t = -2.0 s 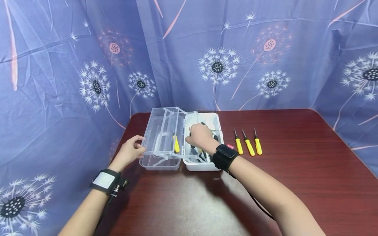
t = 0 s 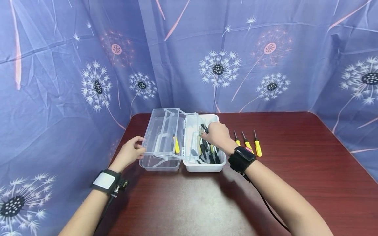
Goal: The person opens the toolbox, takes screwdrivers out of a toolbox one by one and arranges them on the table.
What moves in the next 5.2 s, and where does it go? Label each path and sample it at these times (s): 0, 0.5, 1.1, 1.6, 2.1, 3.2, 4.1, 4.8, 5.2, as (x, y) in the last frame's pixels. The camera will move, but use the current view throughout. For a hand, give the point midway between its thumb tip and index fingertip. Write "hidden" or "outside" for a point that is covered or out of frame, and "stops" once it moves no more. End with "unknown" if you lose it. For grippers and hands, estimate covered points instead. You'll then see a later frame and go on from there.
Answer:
black-handled screwdriver: (207, 132) (215, 131) (225, 131) (232, 130) (241, 130) (255, 133) (265, 138) (266, 141) (266, 143)
right hand: (210, 136) (218, 136) (229, 135) (237, 136) (245, 136) (260, 139) (270, 144) (269, 146) (269, 148)

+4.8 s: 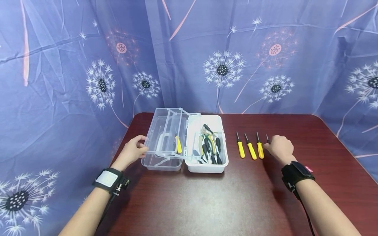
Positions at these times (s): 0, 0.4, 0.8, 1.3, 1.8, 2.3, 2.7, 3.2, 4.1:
right hand: (272, 148) (272, 150) (271, 152) (273, 152) (273, 150) (267, 142) (254, 138) (236, 138) (225, 140)

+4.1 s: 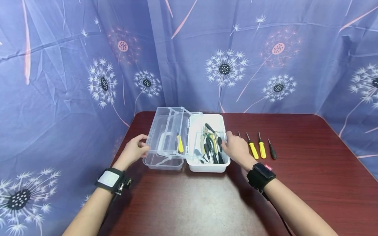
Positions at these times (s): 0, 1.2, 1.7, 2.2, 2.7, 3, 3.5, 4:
left hand: (150, 144) (157, 133) (158, 132) (155, 136) (154, 138) (152, 139) stops

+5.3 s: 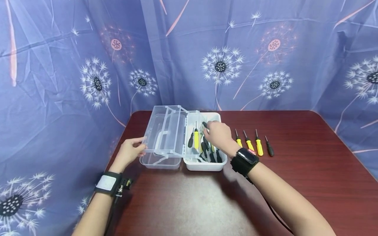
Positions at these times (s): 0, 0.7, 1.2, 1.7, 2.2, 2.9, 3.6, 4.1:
right hand: (209, 132) (198, 134) (193, 137) (191, 138) (190, 140) (191, 139) (187, 136) (188, 136)

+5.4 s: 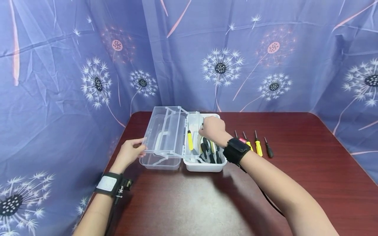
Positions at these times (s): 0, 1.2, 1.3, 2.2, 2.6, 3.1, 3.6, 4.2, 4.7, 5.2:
black-handled screwdriver: (204, 125) (223, 123) (225, 123) (241, 122) (248, 124) (254, 127) (263, 130) (268, 133) (276, 138) (278, 140)
right hand: (207, 131) (226, 129) (228, 129) (246, 131) (251, 133) (257, 135) (266, 138) (271, 142) (277, 145) (280, 148)

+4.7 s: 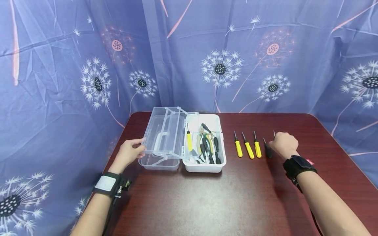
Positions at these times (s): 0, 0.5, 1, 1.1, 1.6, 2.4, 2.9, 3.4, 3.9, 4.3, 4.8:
right hand: (276, 146) (279, 148) (277, 149) (277, 149) (277, 150) (277, 150) (277, 149) (274, 146) (268, 142) (260, 138) (253, 136)

